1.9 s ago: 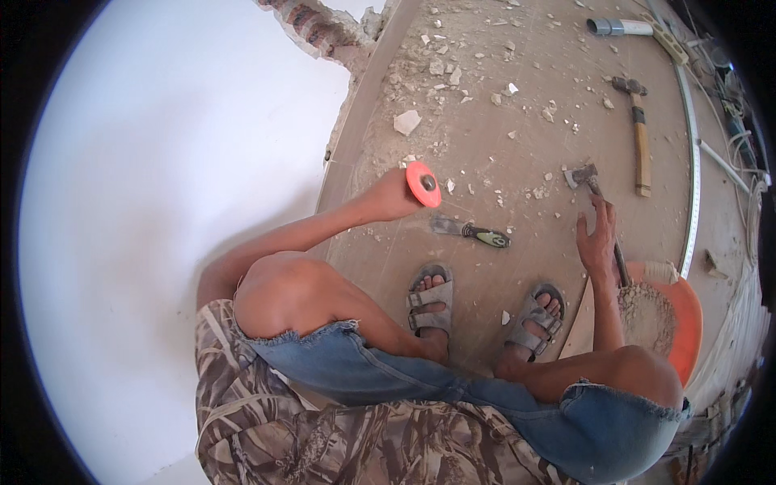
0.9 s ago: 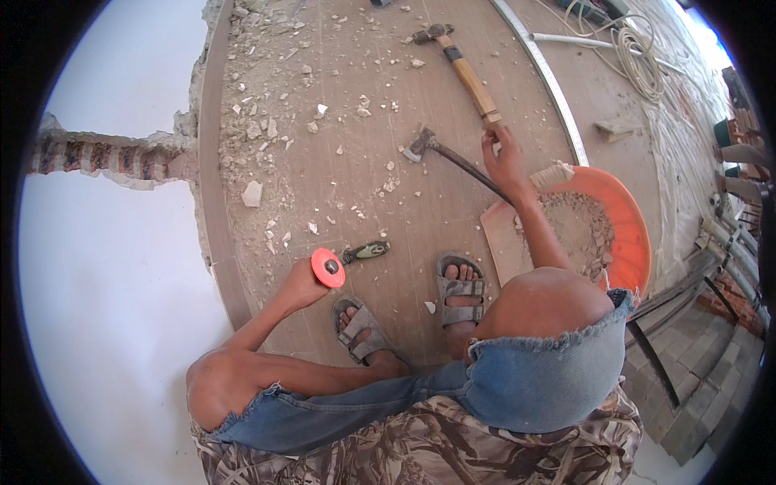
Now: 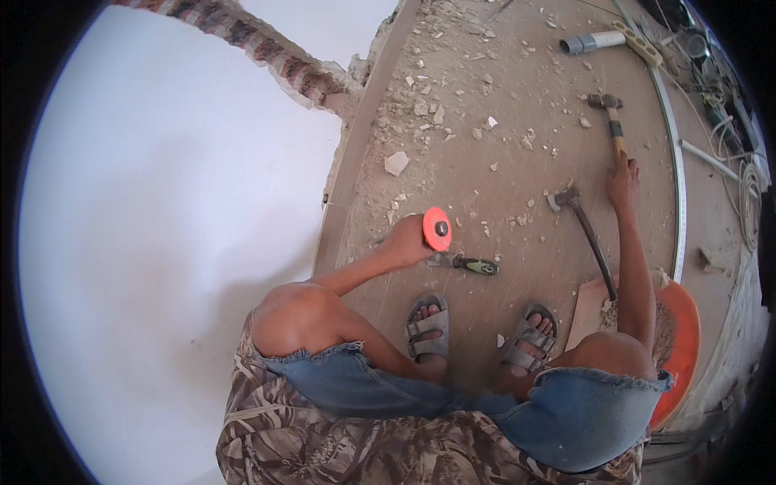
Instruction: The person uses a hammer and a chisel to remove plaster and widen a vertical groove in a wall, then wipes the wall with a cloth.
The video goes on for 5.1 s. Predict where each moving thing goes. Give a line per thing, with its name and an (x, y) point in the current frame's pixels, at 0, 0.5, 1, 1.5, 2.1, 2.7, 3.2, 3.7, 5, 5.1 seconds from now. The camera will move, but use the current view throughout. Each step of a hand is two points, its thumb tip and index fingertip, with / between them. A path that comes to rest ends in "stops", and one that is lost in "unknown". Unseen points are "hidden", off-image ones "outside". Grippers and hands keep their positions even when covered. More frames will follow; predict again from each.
chisel with orange hand guard: (434, 229) (413, 215) (428, 178) (377, 161) (382, 140) (381, 145) (371, 138) (378, 135) (374, 139) (355, 131)
ball-peen hammer with wooden handle: (617, 133) (613, 133) (559, 124) (405, 124) (532, 197) (519, 178) (460, 193) (409, 212) (459, 191) (473, 202)
left hand: (433, 243)/(428, 233) (420, 228)/(418, 211) (421, 189)/(420, 178) (394, 168)/(395, 153) (392, 145)/(391, 132) (390, 150)/(388, 137) (387, 145)/(385, 131) (388, 148)/(383, 129) (382, 144)/(374, 126) (381, 138)/(372, 122)
right hand: (605, 166)/(618, 152) (617, 148)/(614, 155) unknown

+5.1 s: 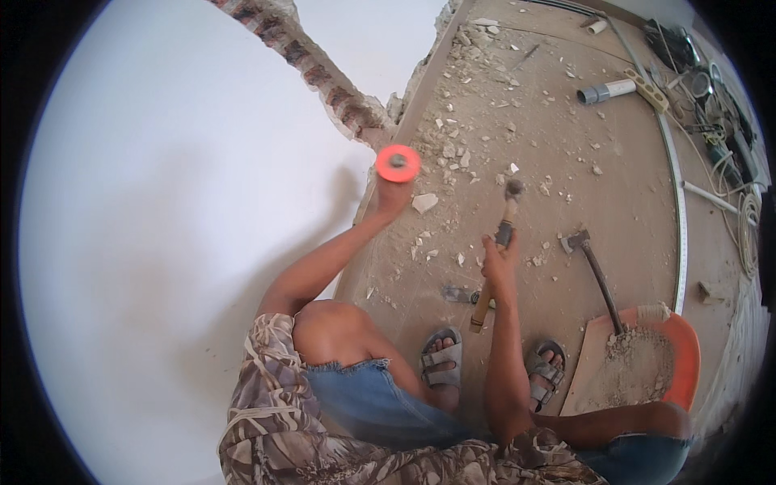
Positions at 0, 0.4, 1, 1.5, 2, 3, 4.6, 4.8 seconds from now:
chisel with orange hand guard: (396, 165) (417, 174) (423, 177) (400, 169) (413, 191) (413, 188) (406, 196) (406, 199)
ball-peen hammer with wooden handle: (502, 240) (551, 223) (505, 226) (438, 241) (534, 232) (461, 258) (452, 262) (575, 256)
left hand: (420, 175)/(413, 159) (427, 180)/(426, 163) (428, 181)/(428, 163) (413, 177)/(408, 160) (420, 198)/(418, 181) (420, 200)/(419, 183) (419, 208)/(417, 193) (417, 207)/(414, 191)
right hand: (490, 229)/(505, 223) (560, 215)/(540, 218) (491, 218)/(491, 219) (428, 239)/(439, 237) (537, 228)/(527, 224) (453, 241)/(454, 245) (458, 251)/(453, 258) (567, 242)/(547, 233)

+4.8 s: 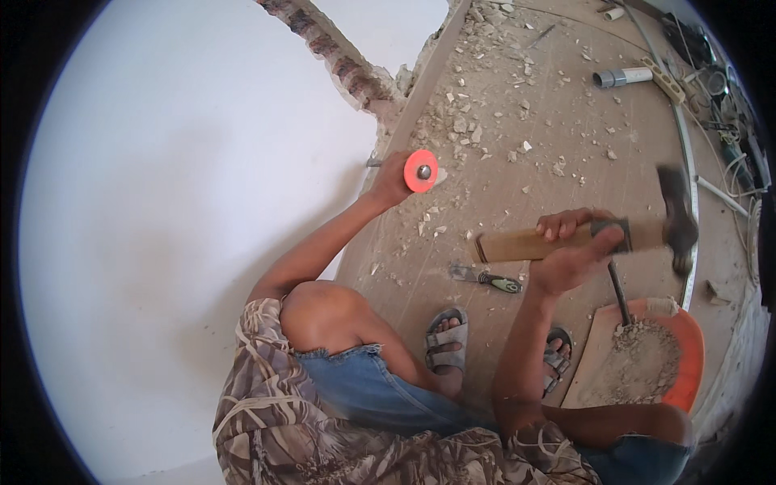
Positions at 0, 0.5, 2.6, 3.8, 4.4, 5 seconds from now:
chisel with orange hand guard: (416, 171) (404, 160) (409, 178) (416, 185) (425, 223) (416, 182)
ball-peen hammer with wooden handle: (594, 239) (516, 213) (445, 254) (527, 234) (499, 228) (512, 247)
left hand: (427, 179)/(424, 162) (417, 172)/(414, 150) (424, 188)/(425, 170) (424, 193)/(423, 180) (433, 229)/(436, 213) (424, 191)/(422, 175)
right hand: (586, 223)/(565, 212) (514, 197)/(507, 205) (451, 245)/(445, 246) (522, 222)/(509, 228) (499, 210)/(492, 220) (501, 239)/(497, 231)

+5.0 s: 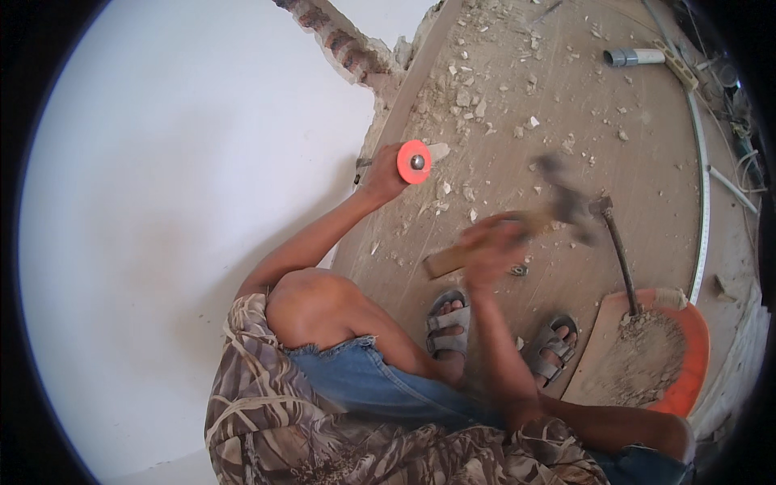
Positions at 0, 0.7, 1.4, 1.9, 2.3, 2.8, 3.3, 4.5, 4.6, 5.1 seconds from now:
chisel with orange hand guard: (409, 162) (389, 165) (391, 181) (407, 163) (403, 162) (403, 154) (382, 149) (404, 137) (404, 137) (401, 132)
ball-peen hammer with wooden handle: (509, 230) (433, 228) (471, 221) (556, 210) (453, 220) (440, 213) (435, 207) (491, 183) (540, 170) (509, 173)
left hand: (417, 171)/(415, 155) (406, 173)/(402, 154) (405, 189)/(400, 173) (419, 171)/(415, 154) (414, 168)/(410, 149) (418, 164)/(413, 143) (400, 154)/(393, 137) (421, 142)/(411, 126) (420, 141)/(411, 125) (416, 135)/(405, 118)
right hand: (497, 222)/(494, 213) (436, 215)/(439, 215) (461, 210)/(462, 215) (572, 200)/(547, 198) (443, 208)/(443, 213) (441, 207)/(443, 205) (430, 200)/(438, 196) (480, 175)/(480, 176) (530, 167)/(517, 159) (496, 159)/(491, 164)

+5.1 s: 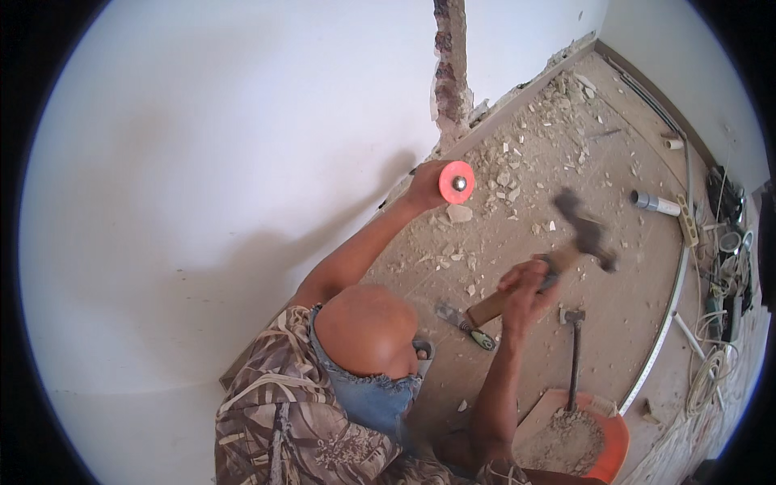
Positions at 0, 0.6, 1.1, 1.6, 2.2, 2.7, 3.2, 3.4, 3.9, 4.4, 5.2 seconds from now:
chisel with orange hand guard: (451, 182) (480, 221) (466, 188) (467, 176) (467, 173) (462, 216) (474, 188) (467, 182) (467, 182) (467, 191) (456, 215)
ball-peen hammer with wooden handle: (542, 274) (523, 272) (579, 317) (619, 307) (590, 264) (527, 277) (567, 310) (484, 262) (487, 255) (489, 257) (526, 289)
left hand: (463, 192)/(461, 172) (485, 229)/(483, 215) (474, 196)/(476, 179) (476, 187)/(478, 170) (478, 184)/(479, 165) (466, 224)/(467, 207) (483, 197)/(489, 182) (479, 194)/(482, 176) (474, 199)/(479, 181) (474, 197)/(479, 182) (463, 226)/(467, 214)
right hand: (539, 259)/(529, 259) (520, 259)/(512, 266) (593, 309)/(574, 291) (624, 314)/(613, 279) (587, 251)/(568, 239) (530, 258)/(519, 268) (564, 299)/(549, 283) (489, 252)/(482, 256) (492, 249)/(483, 252) (490, 249)/(488, 253) (529, 277)/(515, 284)

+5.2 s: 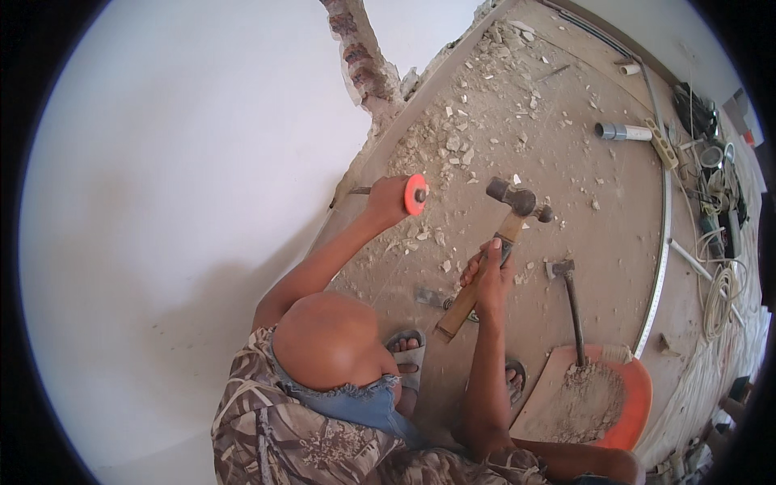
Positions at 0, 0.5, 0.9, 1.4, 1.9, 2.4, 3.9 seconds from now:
chisel with orange hand guard: (406, 194) (415, 182) (418, 178) (417, 181) (407, 172) (405, 196) (386, 208)
ball-peen hammer with wooden handle: (495, 252) (500, 265) (427, 250) (427, 249) (420, 253) (451, 264) (474, 266)
left hand: (417, 203)/(417, 189) (421, 191)/(426, 175) (425, 188)/(430, 175) (423, 190)/(429, 175) (421, 183)/(425, 169) (411, 200)/(414, 188) (399, 208)/(398, 202)
right hand: (494, 240)/(483, 250) (516, 249)/(497, 254) (449, 241)/(438, 246) (450, 241)/(435, 246) (438, 234)/(425, 246) (458, 241)/(444, 254) (480, 249)/(469, 260)

